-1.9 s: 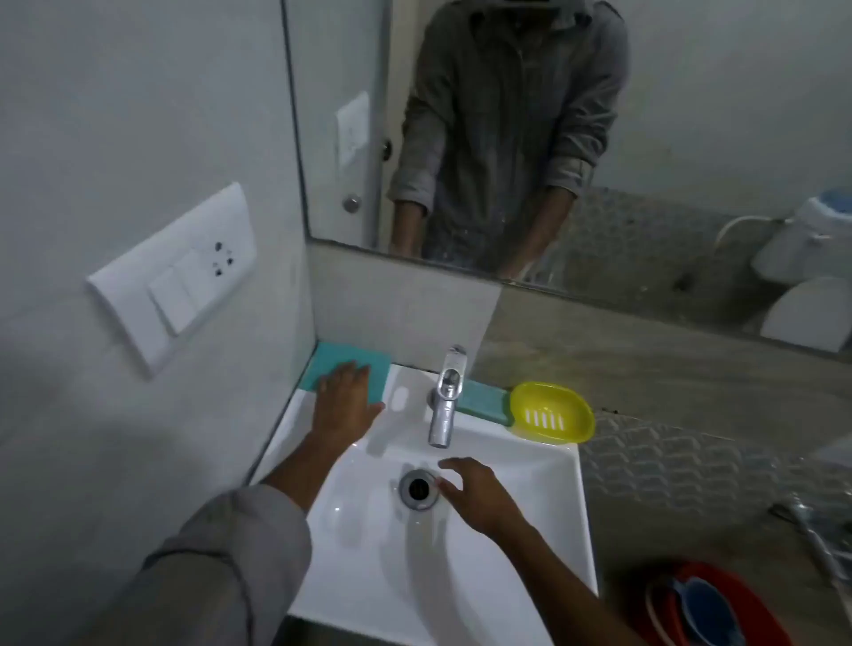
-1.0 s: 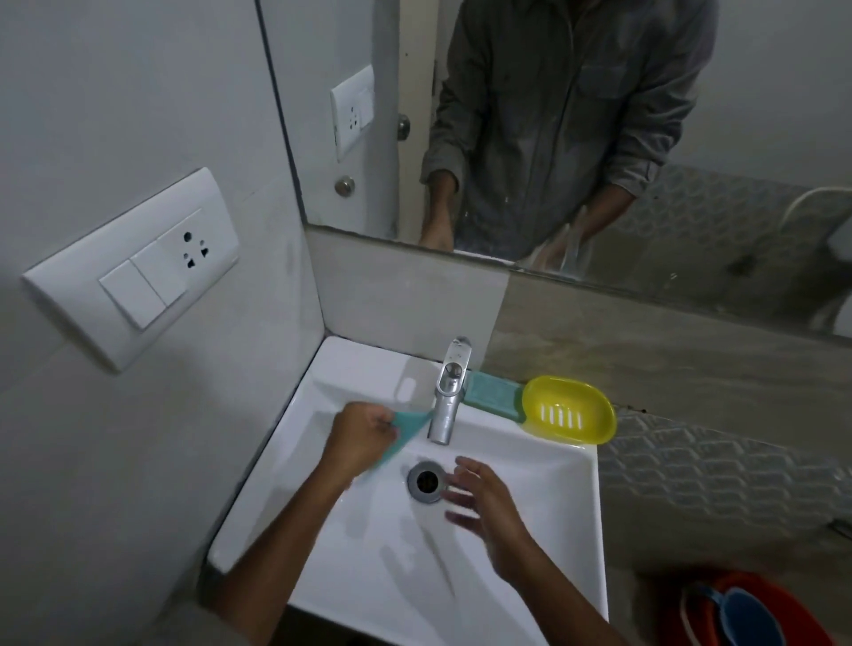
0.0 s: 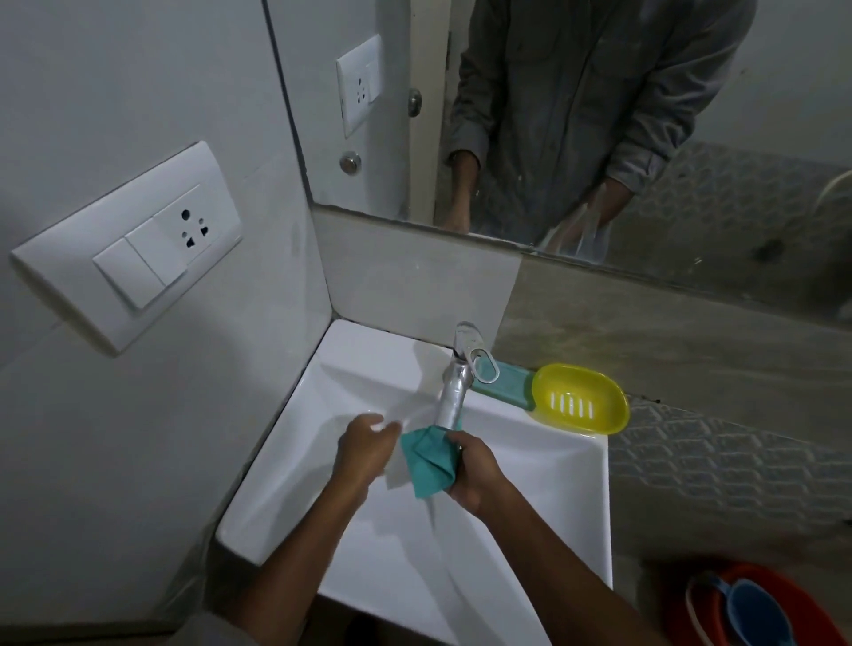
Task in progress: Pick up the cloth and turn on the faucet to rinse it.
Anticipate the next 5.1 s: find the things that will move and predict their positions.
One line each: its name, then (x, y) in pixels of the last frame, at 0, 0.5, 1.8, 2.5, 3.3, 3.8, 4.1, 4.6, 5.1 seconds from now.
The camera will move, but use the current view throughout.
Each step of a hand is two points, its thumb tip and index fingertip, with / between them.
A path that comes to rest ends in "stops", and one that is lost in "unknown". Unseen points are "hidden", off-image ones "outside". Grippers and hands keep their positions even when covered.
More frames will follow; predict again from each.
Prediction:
left hand: (397, 423)/(385, 419) (418, 425)/(425, 436) (417, 414)/(465, 424) (409, 357)/(413, 358) (501, 356)/(465, 356) (474, 374)/(459, 351) (481, 371)/(465, 336) (481, 370)/(460, 326) (533, 429)/(552, 420)
right hand: (441, 437)/(426, 434) (445, 441)/(425, 435) (447, 420)/(430, 428) (432, 440)/(432, 437) (429, 432)/(422, 437) (450, 441)/(449, 442) (454, 446)/(448, 446) (455, 434)/(448, 444) (566, 427)/(578, 397)

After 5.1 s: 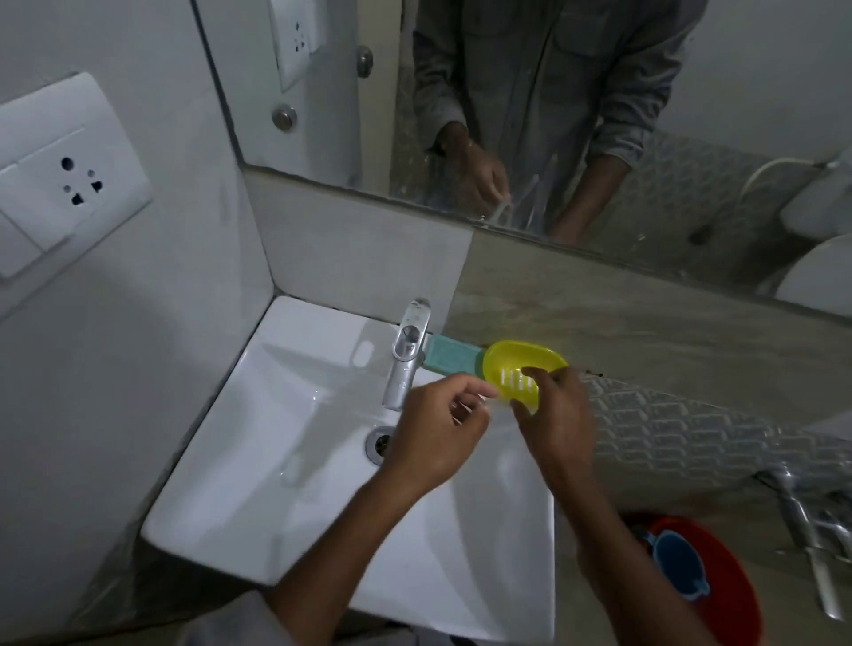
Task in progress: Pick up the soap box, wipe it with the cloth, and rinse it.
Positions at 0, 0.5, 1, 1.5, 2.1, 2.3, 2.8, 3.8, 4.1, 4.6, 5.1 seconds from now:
teal cloth: hidden (568, 390) (536, 433) (508, 412) (527, 413) (481, 411) (442, 477) (420, 366) (445, 365) (430, 398) (447, 454)
yellow slotted soap box: (522, 370) (513, 392) (457, 433) (464, 446) (470, 456) (466, 459) (474, 450) (389, 458) (392, 451) (386, 461) (405, 491)
left hand: (481, 406)/(500, 396) (474, 408)/(485, 413) (441, 403)/(481, 409) (455, 418)/(484, 421) (452, 418)/(484, 427) (473, 417)/(499, 432) (464, 436)/(477, 446) (366, 418)/(405, 431) (374, 416)/(403, 419) (366, 424)/(402, 430) (428, 448)/(450, 457)
right hand: (515, 402)/(527, 373) (538, 405)/(538, 396) (530, 452)/(527, 413) (531, 427)/(503, 399) (535, 438)/(543, 393) (473, 425)/(477, 399) (469, 477)/(448, 477) (402, 335)/(423, 313) (413, 335)/(424, 301) (412, 338)/(421, 375) (408, 496)/(408, 457)

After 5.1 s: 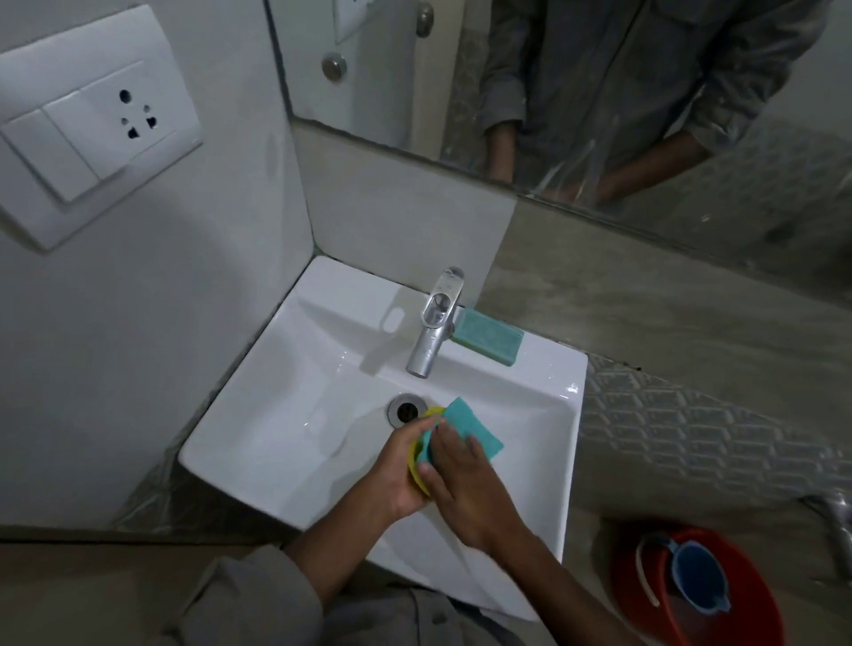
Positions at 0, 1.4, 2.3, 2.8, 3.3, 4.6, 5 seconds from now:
teal cloth: (466, 426) (450, 481) (430, 441) (448, 440) (424, 483) (509, 467) (516, 473)
yellow slotted soap box: (419, 456) (449, 424) hidden hidden (445, 431) (482, 448) (480, 434)
left hand: (447, 418)/(469, 430) (463, 424)/(464, 398) unknown
right hand: (422, 461)/(427, 424) (453, 488)/(425, 460) (403, 509)/(427, 431) (405, 474)/(440, 430) (482, 564)/(429, 482) (498, 411)/(478, 431) (509, 435)/(490, 417)

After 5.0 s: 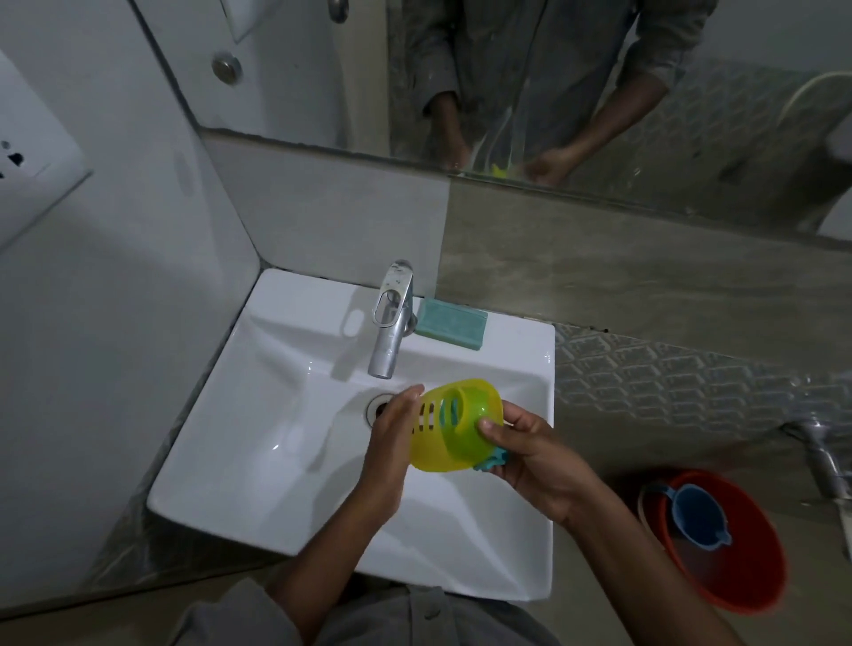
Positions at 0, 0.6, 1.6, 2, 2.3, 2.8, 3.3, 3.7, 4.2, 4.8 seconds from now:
teal cloth: (491, 459) (525, 414) (443, 378) (451, 393) (480, 411) (425, 379) (422, 407) (450, 361) (427, 364) (460, 384)
yellow slotted soap box: (453, 425) (429, 424) (437, 424) (457, 424) (457, 419) (458, 420) (459, 421) (439, 412) (420, 412) (434, 410)
left hand: (417, 394)/(427, 385) (427, 434)/(433, 414) (449, 428)/(446, 439) (465, 444)/(454, 449) (453, 467)/(456, 430) (429, 403)/(434, 404) (451, 444)/(459, 424) (452, 422)/(459, 401) (445, 427)/(455, 411) (412, 397)/(441, 385)
right hand: (478, 423)/(460, 407) (525, 419)/(529, 390) (453, 406)/(449, 368) (483, 364)/(441, 380) (477, 371)/(457, 373) (412, 432)/(412, 379) (464, 368)/(430, 400) (461, 366)/(449, 347) (433, 370)/(429, 351) (465, 404)/(463, 367)

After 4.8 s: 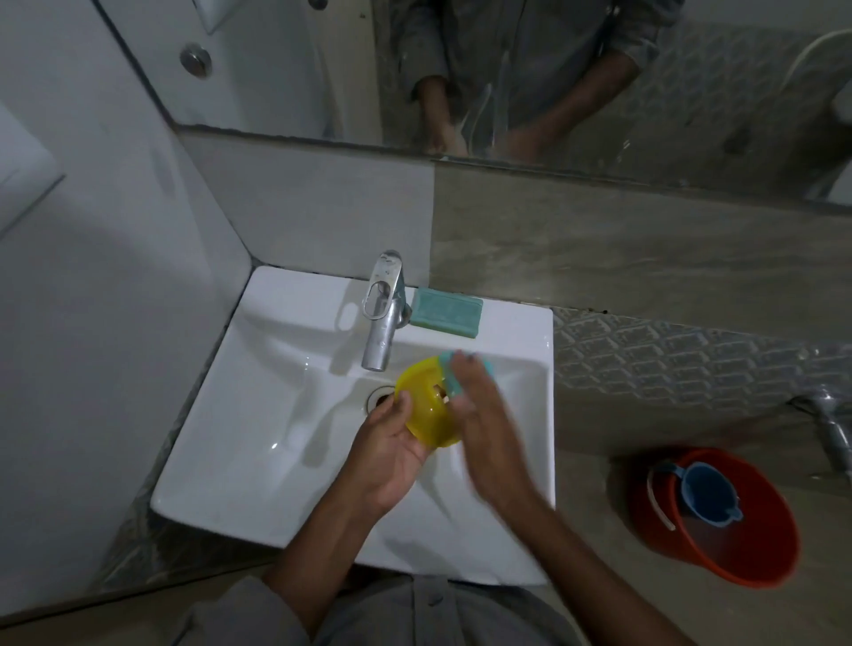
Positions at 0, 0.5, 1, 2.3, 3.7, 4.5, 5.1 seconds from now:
teal cloth: (455, 373) (443, 374) (452, 370) (444, 409) (440, 399) (395, 334) (416, 322)
yellow slotted soap box: (430, 401) (420, 403) (431, 414) (418, 434) (411, 408) (385, 428) (404, 402)
chrome faucet lever handle: (382, 285) (382, 285) (382, 285) (382, 285) (382, 285) (385, 280) (408, 275)
left hand: (408, 388)/(436, 375) (410, 392)/(435, 377) (403, 397)/(428, 385) (403, 408)/(432, 405) (406, 403)/(420, 405) (354, 400)/(382, 400) (387, 372)/(394, 378)
right hand: (460, 393)/(458, 356) (443, 396)/(442, 358) (464, 381)/(452, 360) (441, 439)/(424, 422) (443, 413)/(436, 386) (356, 279)/(403, 300) (423, 256)/(420, 276)

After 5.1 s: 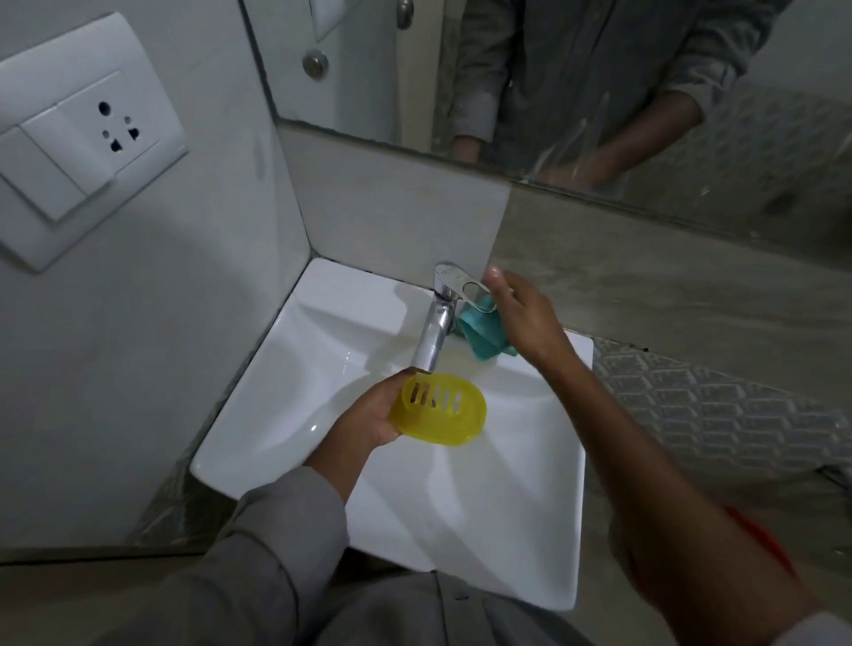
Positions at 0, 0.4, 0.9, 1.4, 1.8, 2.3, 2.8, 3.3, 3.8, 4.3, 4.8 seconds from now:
teal cloth: (483, 330) (492, 454) (454, 441) (428, 408) (426, 405) (496, 501) (484, 485) stops
yellow slotted soap box: (438, 409) (448, 413) (433, 413) (415, 399) (408, 368) (431, 399) (445, 393) (436, 402) (406, 382) (426, 414) (427, 420)
left hand: (425, 377)/(431, 384) (432, 378)/(439, 384) (445, 371)/(441, 393) (429, 368)/(442, 386) (419, 375)/(437, 386) (399, 354)/(441, 392) (432, 394)/(431, 386) (403, 377)/(413, 379) (389, 367)/(394, 365) (419, 347)/(450, 372) (420, 387)/(421, 380)
right hand: (487, 270)/(478, 289) (490, 409)/(486, 433) (435, 408)/(430, 412) (418, 369)/(419, 375) (432, 395)/(419, 380) (476, 460)/(489, 433) (475, 403)/(464, 370) (450, 405)/(443, 413) (429, 387)/(420, 368) (429, 390)/(446, 369) (417, 386)/(435, 373)

